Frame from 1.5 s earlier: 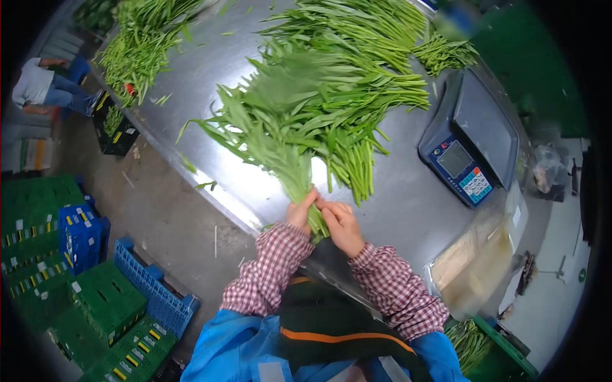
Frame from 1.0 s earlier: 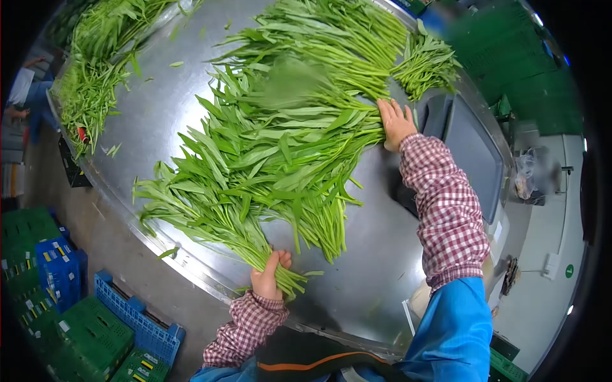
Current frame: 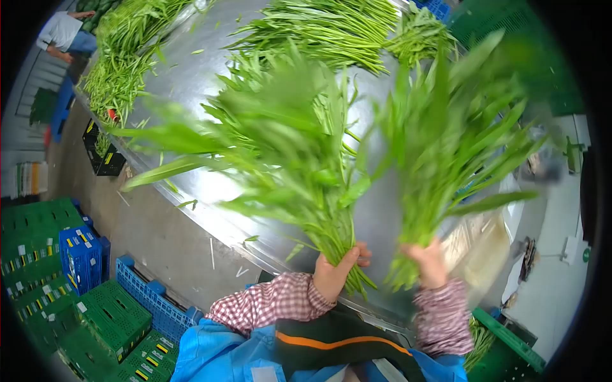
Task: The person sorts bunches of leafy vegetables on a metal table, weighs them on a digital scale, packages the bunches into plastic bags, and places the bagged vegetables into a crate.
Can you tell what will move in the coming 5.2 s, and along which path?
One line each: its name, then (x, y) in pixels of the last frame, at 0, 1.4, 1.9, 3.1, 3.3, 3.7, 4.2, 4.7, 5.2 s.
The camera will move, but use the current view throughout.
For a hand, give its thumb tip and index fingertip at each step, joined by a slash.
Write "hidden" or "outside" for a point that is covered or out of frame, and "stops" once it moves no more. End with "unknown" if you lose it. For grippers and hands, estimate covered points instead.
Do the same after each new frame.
bunch of leafy greens: (292, 162) (483, 118) stops
bunch of leafy greens: (296, 135) (296, 135) (287, 119) (278, 120) (277, 120) (274, 115) stops
left hand: (357, 248)/(359, 243) (309, 204)/(284, 190) (320, 169)/(308, 163) (315, 190)/(293, 178) (313, 190)/(303, 181) (333, 185)/(322, 171) (355, 187)/(357, 171) (473, 102)/(458, 81) (295, 169)/(286, 147)
right hand: (406, 245)/(409, 224) (371, 164)/(372, 150) (336, 182)/(344, 170) (500, 150)/(510, 145) (367, 181)/(369, 169) (367, 158)/(374, 136) (445, 264)/(465, 248) (444, 264)/(452, 250) (491, 241)/(494, 233)

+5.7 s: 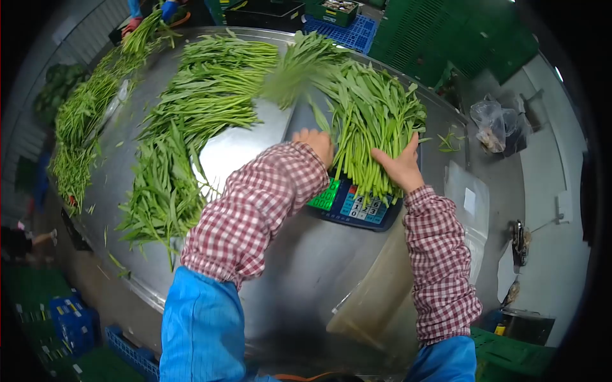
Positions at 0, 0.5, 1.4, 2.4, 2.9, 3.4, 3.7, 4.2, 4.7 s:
bunch of leafy greens: (373, 124) (438, 155) (401, 296) (331, 296) outside (364, 368) (385, 357) (362, 334) (383, 329)
yellowish plastic wrapping sheet: (378, 291) (378, 291) (399, 318) (332, 303) outside (365, 378) (384, 372) (369, 334) (383, 333)
clear plastic bag with label: (469, 220) (469, 220) (469, 220) (469, 220) (391, 300) (410, 297) (409, 300) (389, 292) (394, 308)
left hand: (336, 146)/(321, 143) (432, 217)/(419, 174) (370, 288)/(379, 280) (323, 320)/(303, 291) (365, 313)/(366, 310) (389, 357)/(395, 353) (391, 376)/(405, 356) (362, 330)/(351, 310) (350, 334)/(343, 309)
right hand: (382, 149)/(416, 135) (449, 204)/(452, 187) (407, 340)/(397, 346) (341, 351)/(356, 319) outside outside outside/(396, 371) (416, 347)/(409, 338) (394, 354)/(377, 345)

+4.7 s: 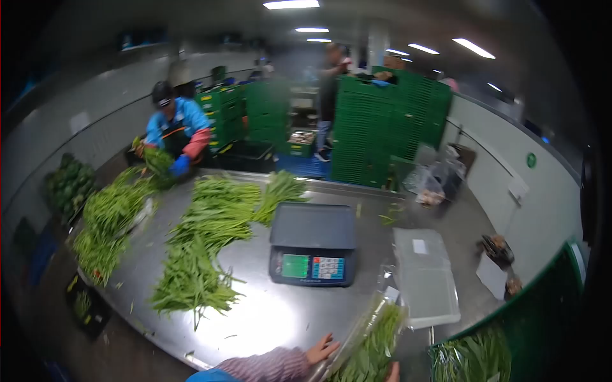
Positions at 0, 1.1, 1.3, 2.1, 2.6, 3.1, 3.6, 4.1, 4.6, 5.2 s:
bunch of leafy greens: (373, 349) (422, 326) (369, 322) (393, 298) (376, 319) (374, 322) (372, 322) (376, 323) (404, 308) (348, 356)
yellowish plastic wrapping sheet: (368, 344) (433, 331) (395, 314) (533, 165) (430, 267) stops
clear plastic bag with label: (375, 329) (363, 338) (360, 340) (393, 298) (373, 325) (373, 329) (370, 329) (376, 326) (411, 306) (349, 356)
left hand: (336, 342)/(330, 334) (322, 337)/(325, 260) (329, 347)/(332, 291) (390, 280)/(394, 270) (316, 359)/(324, 351) (323, 363)/(324, 367) (312, 360)/(312, 359) (330, 350)/(336, 346) (407, 241)/(406, 244) (298, 362)/(292, 365)
right hand: (381, 351)/(365, 350) (437, 324)/(437, 331) (438, 307)/(427, 312) unknown

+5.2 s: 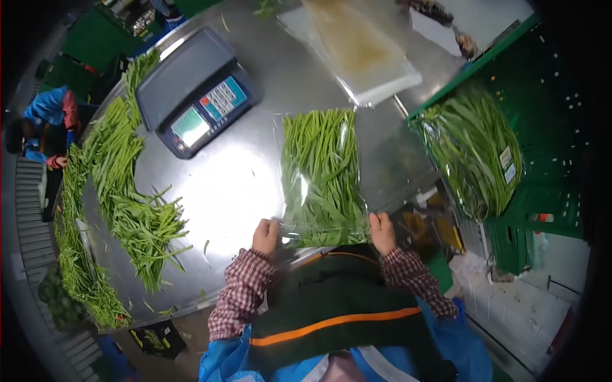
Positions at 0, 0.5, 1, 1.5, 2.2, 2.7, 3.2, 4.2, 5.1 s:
bunch of leafy greens: (321, 177) (327, 179) (474, 129) (498, 145) (480, 131) (480, 131) hidden hidden hidden
bunch of leafy greens: (148, 231) (148, 231) (148, 231) (148, 231) (148, 231) (148, 231) (148, 231) (89, 105) (121, 102)
clear plastic bag with label: (321, 177) (328, 179) (483, 132) (499, 146) (480, 131) (480, 131) hidden hidden hidden
left hand: (276, 222)/(275, 228) (287, 240)/(299, 225) (479, 20)/(473, 29) (471, 118)/(453, 95) (419, 133)/(412, 133) (222, 273)/(219, 272) (157, 271)/(158, 269) (118, 174)/(122, 162) (139, 161)/(142, 159)
right hand: (373, 217)/(375, 221) (378, 235)/(372, 225) (546, 153)/(538, 146) (510, 202)/(508, 196) (503, 203)/(492, 209) (253, 220)/(247, 211) (152, 195)/(152, 188) (132, 168)/(130, 143) (119, 151)/(118, 146)

